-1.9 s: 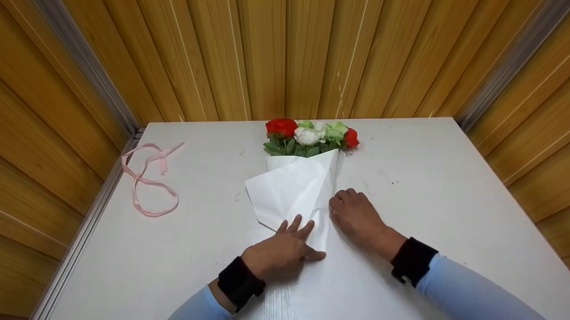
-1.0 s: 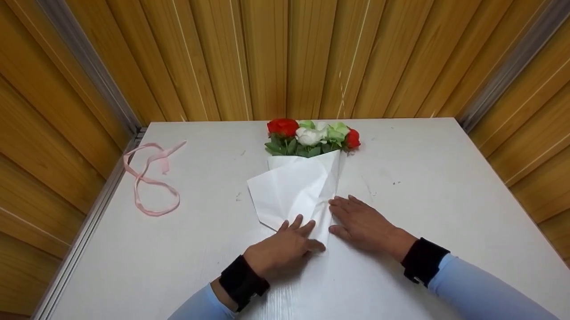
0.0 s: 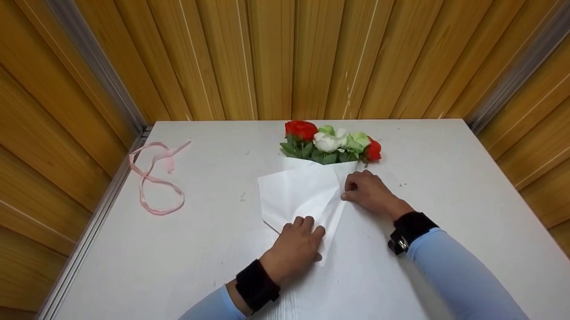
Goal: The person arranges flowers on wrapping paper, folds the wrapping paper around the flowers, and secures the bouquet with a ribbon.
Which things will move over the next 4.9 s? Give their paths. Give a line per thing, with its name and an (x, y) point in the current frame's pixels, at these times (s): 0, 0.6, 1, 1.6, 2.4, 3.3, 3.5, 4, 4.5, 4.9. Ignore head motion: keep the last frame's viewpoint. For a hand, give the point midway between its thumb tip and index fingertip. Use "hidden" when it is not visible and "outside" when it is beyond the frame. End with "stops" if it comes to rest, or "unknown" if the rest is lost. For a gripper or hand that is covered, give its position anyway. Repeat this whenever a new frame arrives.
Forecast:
right hand: (351, 197) (345, 208) (352, 191) (354, 185) (355, 180) (340, 220) (343, 209) (334, 236) (349, 217) (334, 253)

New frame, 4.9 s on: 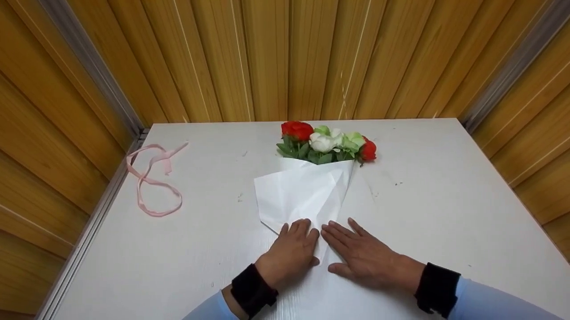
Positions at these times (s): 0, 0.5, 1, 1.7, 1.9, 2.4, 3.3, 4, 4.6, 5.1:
right hand: (331, 252) (345, 211) (349, 196) (348, 189) (348, 187) (351, 186) (330, 236) (334, 238) (344, 207) (345, 196)

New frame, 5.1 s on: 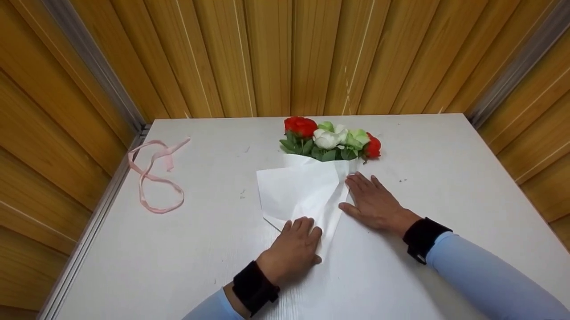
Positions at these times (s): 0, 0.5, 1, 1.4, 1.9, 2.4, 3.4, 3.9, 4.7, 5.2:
flower bouquet wrapped in white paper: (317, 180) (317, 180) (317, 181) (317, 180) (317, 183) (316, 174) (319, 177) (322, 178) (320, 178) (331, 176)
left hand: (323, 250) (323, 250) (322, 251) (322, 250) (319, 250) (312, 251) (276, 234) (281, 231) (304, 238) (304, 240)
right hand: (349, 194) (350, 188) (352, 183) (353, 180) unknown

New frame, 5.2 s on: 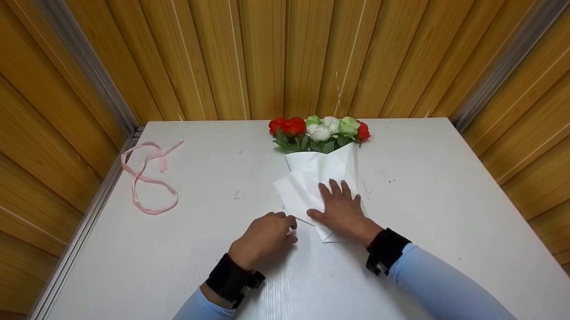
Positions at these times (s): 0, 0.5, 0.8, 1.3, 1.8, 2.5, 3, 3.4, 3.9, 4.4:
flower bouquet wrapped in white paper: (323, 176) (349, 172) (346, 172) (342, 172) stops
pink ribbon: (147, 180) (147, 180) (147, 180) (147, 180) (147, 180) (147, 180) (84, 188) (144, 199) (172, 225) (219, 230)
left hand: (297, 238) (296, 239) (275, 241) (246, 244) (244, 245) (176, 204) (138, 213) (225, 220) (246, 228) (209, 232)
right hand: (320, 200) (349, 195) (349, 195) (348, 195) (344, 190) (340, 184) (315, 193) (268, 213) (254, 232) (290, 225)

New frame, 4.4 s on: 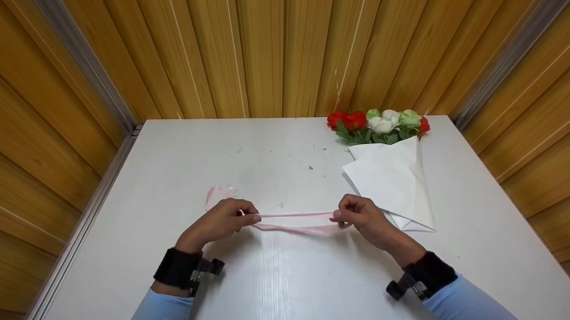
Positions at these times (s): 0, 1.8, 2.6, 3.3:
pink ribbon: (285, 221) (312, 237) (312, 239) (313, 244)
left hand: (264, 225) (193, 243) (227, 247) unknown
right hand: (344, 218) (438, 228) (376, 243) unknown

